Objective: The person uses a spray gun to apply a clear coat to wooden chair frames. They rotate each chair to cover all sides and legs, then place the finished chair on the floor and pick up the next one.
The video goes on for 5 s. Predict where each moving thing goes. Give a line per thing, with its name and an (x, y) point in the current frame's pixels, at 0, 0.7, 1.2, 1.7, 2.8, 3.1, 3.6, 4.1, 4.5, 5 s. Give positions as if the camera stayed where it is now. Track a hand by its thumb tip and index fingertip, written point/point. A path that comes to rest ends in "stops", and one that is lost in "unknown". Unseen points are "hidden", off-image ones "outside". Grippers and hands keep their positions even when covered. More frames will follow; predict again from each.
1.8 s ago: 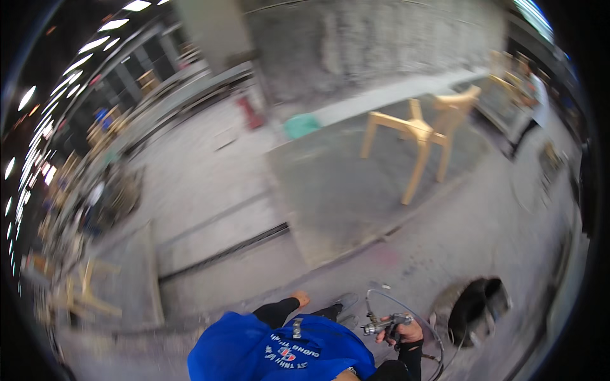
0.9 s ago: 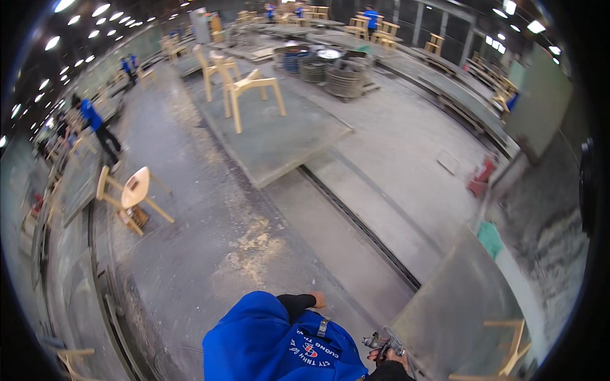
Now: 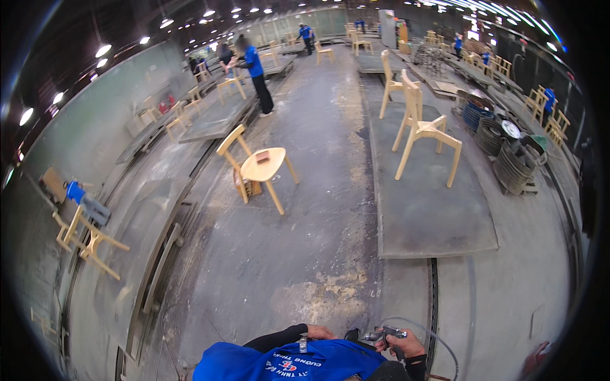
metal spray gun with hose: (387, 334) (381, 235) (365, 208) (407, 181) (413, 189) (408, 178) (405, 175) (437, 156) (442, 177) (438, 177)
wooden chair frame: (424, 129) (424, 129) (424, 129) (424, 129) (413, 131) (415, 127) (427, 140) stops
left hand: (336, 339)/(334, 343) (336, 266)/(330, 269) (350, 200)/(345, 205) (413, 109)/(412, 106) (379, 97)/(378, 97) (389, 81)/(387, 87) (423, 71)/(424, 72) (419, 70)/(419, 69) stops
right hand: (387, 337)/(380, 331) (380, 233)/(374, 233) (363, 207)/(361, 208) (402, 180)/(402, 182) (416, 190)/(414, 191) (410, 177)/(409, 180) (404, 171)/(404, 176) (433, 150)/(440, 156) (440, 171)/(438, 176) (436, 173)/(437, 178)

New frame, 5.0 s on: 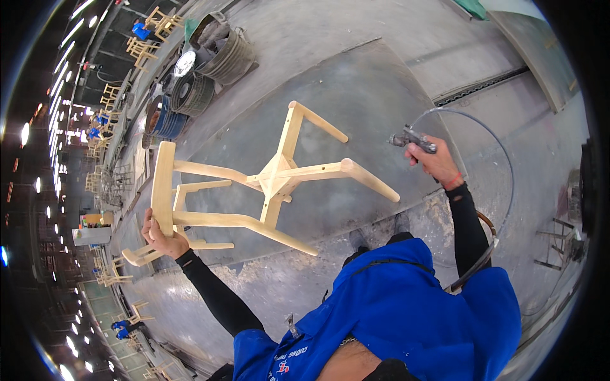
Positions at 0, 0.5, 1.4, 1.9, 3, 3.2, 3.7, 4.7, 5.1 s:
metal spray gun with hose: (414, 141) (430, 135) (489, 255) (408, 292) (372, 335) (375, 341) (386, 315) (366, 240) (352, 223)
wooden chair frame: (277, 176) (282, 178) (268, 165) (282, 153) (288, 149) (288, 149) (289, 145) stops
left hand: (151, 222)/(150, 219) (157, 236)/(155, 226) (138, 174)/(140, 169) (141, 150)/(153, 142) (150, 136)/(156, 127) (149, 136)/(154, 128) (147, 133)/(152, 129) (149, 145)/(152, 137) (147, 146)/(150, 140)
right hand: (411, 146)/(407, 144) (428, 142)/(419, 131) (485, 261)/(485, 250) (396, 304)/(413, 285) (363, 346)/(380, 324) (365, 359)/(385, 328) (379, 322)/(386, 307) (356, 246)/(357, 233) (343, 226)/(345, 225)

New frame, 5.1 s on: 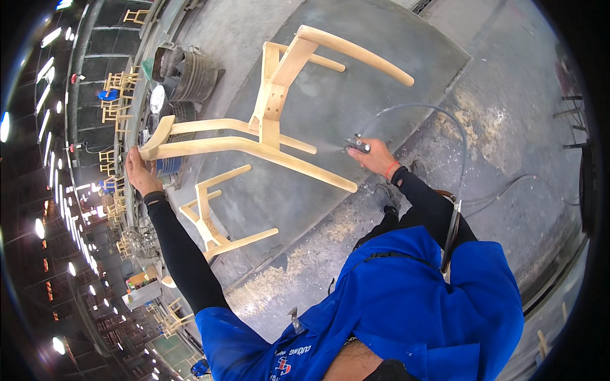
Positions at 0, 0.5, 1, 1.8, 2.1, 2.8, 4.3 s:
metal spray gun with hose: (358, 146) (373, 107) (368, 124) (426, 167) (463, 225) (385, 290) (301, 224)
wooden chair frame: (271, 103) (268, 101) (223, 113) (195, 164) (217, 175) (218, 174) (218, 168)
left hand: (131, 150)/(134, 148) (133, 150)/(135, 147) (138, 155)/(139, 151) (136, 151)/(138, 145) (137, 138)/(141, 131) (133, 124)/(148, 115) (136, 119)/(143, 99)
right hand: (350, 152)/(353, 152) (368, 117)/(372, 99) (367, 139)/(360, 115) (435, 203)/(423, 144) (457, 241)/(460, 209) (381, 298)/(383, 279) (305, 231)/(293, 215)

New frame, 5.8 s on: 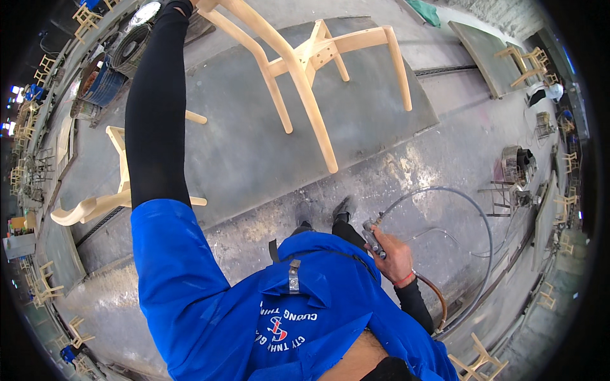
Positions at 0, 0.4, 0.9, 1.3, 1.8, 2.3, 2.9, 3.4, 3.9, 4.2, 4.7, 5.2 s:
metal spray gun with hose: (374, 239) (393, 230) (448, 200) (452, 210) (460, 189) (443, 208) (434, 196) (435, 206) (461, 202) (428, 190) (452, 204) (474, 195)
wooden chair frame: (314, 54) (315, 55) (334, 63) (363, 80) (344, 65) (332, 66) (332, 66) (332, 66) (332, 66) (332, 66) (333, 65) (303, 69)
left hand: outside outside outside (334, 47)/(325, 49) (250, 14)/(247, 0) (248, 157)/(243, 138) (271, 208)/(270, 207) (275, 200)/(270, 202) (288, 186)/(283, 186) (307, 180)/(299, 180) (376, 123)/(346, 109) (315, 142)/(308, 138)
right hand: (368, 247)/(374, 226) (385, 242)/(394, 219) (440, 211)/(452, 191) (448, 214)/(450, 201) (464, 211)/(457, 178) (442, 226)/(443, 195) (436, 207)/(431, 183) (434, 206)/(428, 206) (463, 206)/(454, 200) (427, 188)/(421, 192) (452, 205)/(445, 200) (478, 199)/(469, 187)

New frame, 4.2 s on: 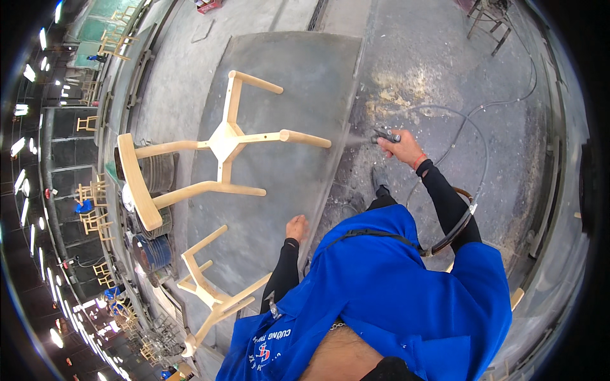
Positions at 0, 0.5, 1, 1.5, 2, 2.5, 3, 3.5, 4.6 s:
metal spray gun with hose: (385, 137) (408, 137) (403, 120) (309, 181) (320, 150) (363, 115) (364, 169) (340, 173) (263, 178)
wooden chair frame: (225, 142) (225, 141) (212, 172) (193, 193) (192, 191) (191, 192) (189, 201) (188, 205) (190, 191)
left hand: (304, 215)/(303, 216) (299, 128)/(274, 143) (271, 199)/(266, 198) (221, 229)/(211, 230) (215, 232)/(211, 229) (213, 232)/(209, 231) (200, 230)/(198, 231) (186, 243)/(195, 233) (202, 235)/(202, 237)
right hand: (379, 140)/(383, 145) (406, 141)/(401, 138) (406, 126)/(396, 113) (318, 193)/(304, 169) (327, 167)/(312, 138) (358, 120)/(361, 122) (365, 175)/(355, 159) (347, 184)/(337, 160) (259, 186)/(263, 186)

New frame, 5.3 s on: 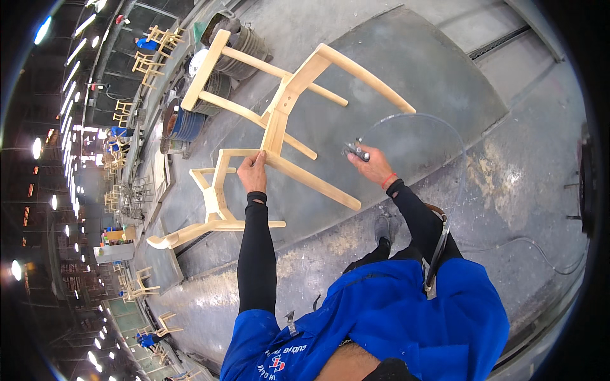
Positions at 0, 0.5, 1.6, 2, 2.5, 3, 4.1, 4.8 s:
metal spray gun with hose: (356, 152) (384, 122) (339, 76) (320, 101) (309, 77) (419, 100) (478, 206) (455, 208)
wooden chair frame: (281, 103) (279, 101) (265, 118) (268, 122) (273, 124) (296, 121) (317, 108) (320, 101)
left hand: (262, 152)/(259, 154) (261, 151)/(258, 152) (301, 165)/(296, 164) (307, 166)/(301, 165) (313, 169)/(309, 168) (342, 175)/(324, 162) (301, 164)/(286, 151) (331, 202)/(326, 198)
right hand: (350, 155)/(353, 148) (376, 124)/(379, 118) (337, 87)/(334, 82) (317, 113)/(317, 105) (305, 91)/(306, 74) (417, 117)/(410, 96) (473, 210)/(468, 214) (451, 206)/(449, 211)

